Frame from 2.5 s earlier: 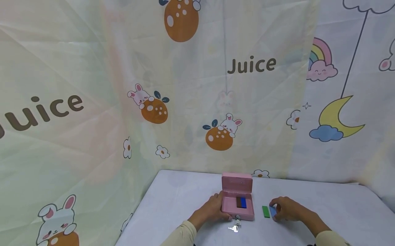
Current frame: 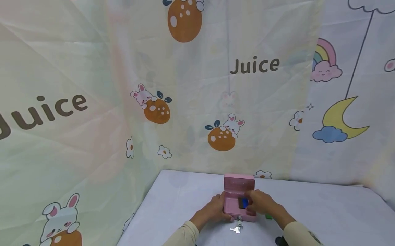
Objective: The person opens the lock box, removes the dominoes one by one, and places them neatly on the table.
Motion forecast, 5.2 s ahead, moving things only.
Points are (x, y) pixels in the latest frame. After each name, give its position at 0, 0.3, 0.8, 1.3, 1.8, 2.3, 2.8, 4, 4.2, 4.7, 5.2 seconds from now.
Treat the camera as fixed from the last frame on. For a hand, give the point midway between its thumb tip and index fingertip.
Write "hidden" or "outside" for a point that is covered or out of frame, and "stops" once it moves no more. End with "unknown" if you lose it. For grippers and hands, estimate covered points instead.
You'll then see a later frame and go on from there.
dark blue domino: (245, 203) (245, 203) (243, 204) (239, 203) (236, 204) (233, 204) stops
brown domino: (241, 203) (241, 203) (238, 204) (234, 203) (231, 204) (228, 205) stops
right hand: (247, 206) (246, 206) (244, 207) (240, 208) (235, 207) (230, 207) stops

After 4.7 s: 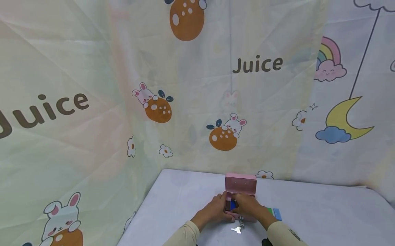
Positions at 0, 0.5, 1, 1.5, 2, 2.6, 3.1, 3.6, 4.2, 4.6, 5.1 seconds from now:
dark blue domino: (233, 204) (234, 203) (234, 202) (236, 202) (238, 202) (241, 201) (246, 201) (249, 200) (255, 201) (260, 201) (269, 203)
right hand: (232, 208) (233, 206) (233, 206) (235, 206) (238, 207) (242, 206) (246, 206) (250, 206) (255, 206) (261, 207) (269, 209)

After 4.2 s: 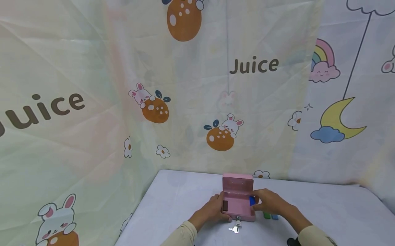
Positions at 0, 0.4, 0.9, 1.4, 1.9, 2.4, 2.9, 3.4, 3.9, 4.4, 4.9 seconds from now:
dark blue domino: (252, 200) (257, 200) (265, 203) (273, 205) (279, 208) (282, 211) stops
right hand: (252, 205) (258, 206) (266, 208) (272, 210) (279, 214) (281, 217) (281, 217) (281, 216) (271, 209) (249, 206) (239, 206)

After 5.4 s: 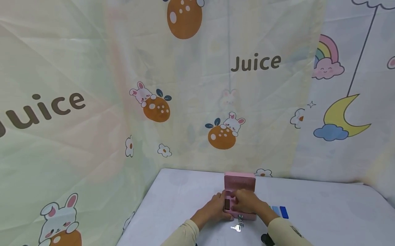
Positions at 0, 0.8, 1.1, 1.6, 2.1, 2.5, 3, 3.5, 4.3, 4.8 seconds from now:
brown domino: (227, 204) (227, 203) (227, 203) (227, 203) (228, 202) (228, 202) (230, 201) (230, 200) (232, 198) (235, 198)

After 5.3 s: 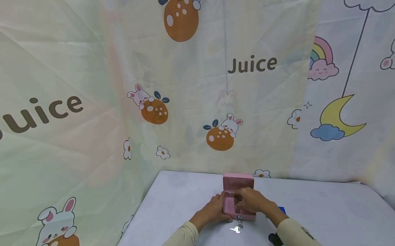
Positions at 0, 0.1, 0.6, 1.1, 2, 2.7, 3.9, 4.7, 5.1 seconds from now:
brown domino: (237, 200) (238, 200) (242, 199) (246, 199) (252, 198) (258, 198) (275, 203) (284, 206) (289, 208)
right hand: (236, 204) (237, 205) (241, 204) (246, 203) (251, 204) (258, 203) (274, 210) (284, 211) (288, 213)

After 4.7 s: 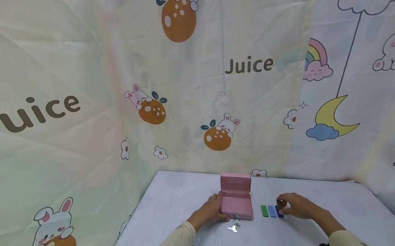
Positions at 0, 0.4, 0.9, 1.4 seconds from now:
brown domino: (280, 204) (285, 207) (287, 209) (288, 210)
right hand: (280, 210) (285, 212) (287, 213) (288, 214)

